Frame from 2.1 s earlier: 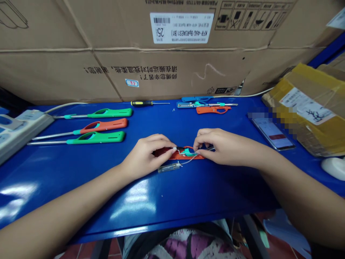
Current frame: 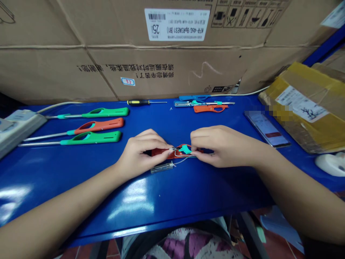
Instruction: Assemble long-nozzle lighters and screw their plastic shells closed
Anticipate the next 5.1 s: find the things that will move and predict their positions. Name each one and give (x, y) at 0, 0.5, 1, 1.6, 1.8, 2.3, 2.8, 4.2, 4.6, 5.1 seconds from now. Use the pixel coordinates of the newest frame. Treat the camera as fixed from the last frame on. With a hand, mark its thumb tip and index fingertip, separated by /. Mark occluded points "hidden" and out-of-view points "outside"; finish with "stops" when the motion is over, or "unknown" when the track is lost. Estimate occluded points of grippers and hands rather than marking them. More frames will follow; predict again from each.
right hand: (196, 152)/(201, 157) (192, 153)/(193, 157) (187, 157)/(180, 150) (185, 155)/(180, 149) (187, 155)/(182, 148) (187, 154)/(182, 149) (184, 154)/(179, 148) (188, 153)/(180, 152) (190, 153)/(181, 155) (189, 155)/(182, 154)

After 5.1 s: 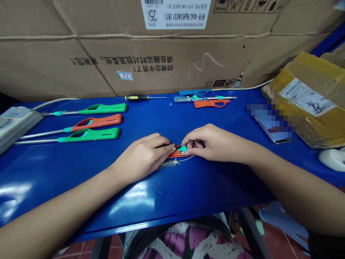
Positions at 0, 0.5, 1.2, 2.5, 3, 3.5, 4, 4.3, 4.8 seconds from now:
orange long-nozzle lighter body: (178, 153) (180, 150) (180, 150) (181, 150) (181, 144) (181, 142) (181, 139) (181, 139) (181, 136)
clear lighter fuel tank: (168, 163) (168, 163) (168, 163) (165, 164) (167, 147) (165, 143) (164, 141) (164, 141) (168, 141)
left hand: (172, 153)/(177, 150) (172, 152)/(175, 148) (170, 151)/(176, 147) (169, 165)/(165, 163) (168, 150)/(171, 146) (167, 143)/(173, 139) (167, 142)/(171, 140) (164, 142)/(169, 139) (165, 144)/(173, 139)
right hand: (190, 151)/(183, 151) (195, 148)/(189, 147) (187, 148)/(183, 143) (209, 152)/(213, 152) (210, 149)/(213, 148) (210, 147)/(213, 148) (208, 144)/(209, 143) stops

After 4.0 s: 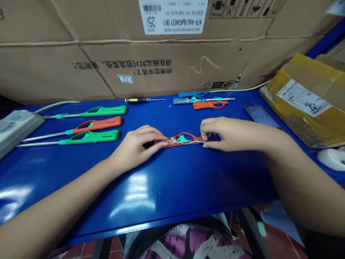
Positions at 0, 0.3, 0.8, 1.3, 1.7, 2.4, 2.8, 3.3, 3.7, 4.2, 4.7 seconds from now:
clear lighter fuel tank: (163, 142) (163, 142) (166, 142) (164, 150) (164, 155) (163, 153) (163, 152) (164, 153) (164, 143) stops
left hand: (166, 143)/(170, 141) (163, 143)/(168, 140) (164, 145)/(172, 141) (165, 156)/(174, 152) (168, 157)/(169, 154) (170, 155)/(173, 154) (170, 156)/(173, 151) (171, 156)/(171, 153) (168, 145)/(172, 141) (167, 141)/(172, 137) (165, 145)/(173, 138)

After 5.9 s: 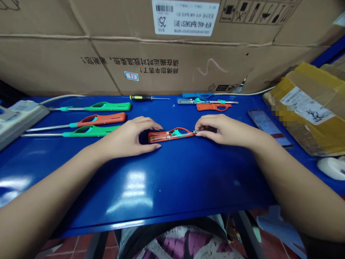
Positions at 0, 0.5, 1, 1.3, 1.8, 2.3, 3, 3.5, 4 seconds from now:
left hand: (160, 145)/(163, 130) (164, 138)/(166, 130) (164, 139)/(167, 130) (164, 139)/(166, 130) (164, 139)/(167, 130) (166, 139)/(169, 128) (167, 133)/(170, 131) (167, 138)/(176, 134) (169, 142)/(181, 135)
right hand: (197, 134)/(196, 135) (195, 129)/(194, 130) (195, 130)/(196, 133) (194, 131)/(195, 134) (194, 131)/(196, 133) (195, 131)/(191, 127) (188, 132)/(190, 134) (182, 136)/(183, 137) (184, 137)/(186, 139)

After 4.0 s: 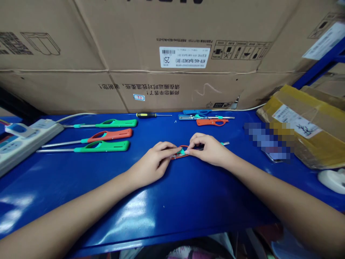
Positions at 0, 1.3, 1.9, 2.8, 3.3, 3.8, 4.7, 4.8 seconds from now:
left hand: (172, 156)/(184, 149) (179, 165)/(182, 159) (179, 164)/(183, 156) (173, 156)/(177, 151) stops
right hand: (186, 151)/(188, 153) (193, 164)/(191, 163) (194, 161)/(193, 163) (187, 154)/(190, 155) (189, 155)/(191, 154) (190, 155)/(192, 155) (194, 142)/(195, 138) (203, 130)/(202, 126)

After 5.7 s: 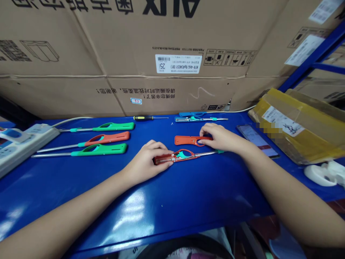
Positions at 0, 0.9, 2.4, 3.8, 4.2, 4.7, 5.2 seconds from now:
orange plastic shell cover: (192, 140) (180, 142) (177, 158) stops
left hand: (172, 162)/(176, 155) (166, 144)/(169, 142) (164, 166)/(169, 158) (167, 169)/(169, 161) (168, 166)/(167, 162) (173, 165)/(176, 159) (173, 166)/(177, 159)
right hand: (200, 141)/(202, 139) (189, 145)/(189, 139) (186, 162)/(180, 154) (187, 163)/(182, 153) (187, 162)/(181, 154) (183, 161)/(178, 155) (182, 162)/(178, 158)

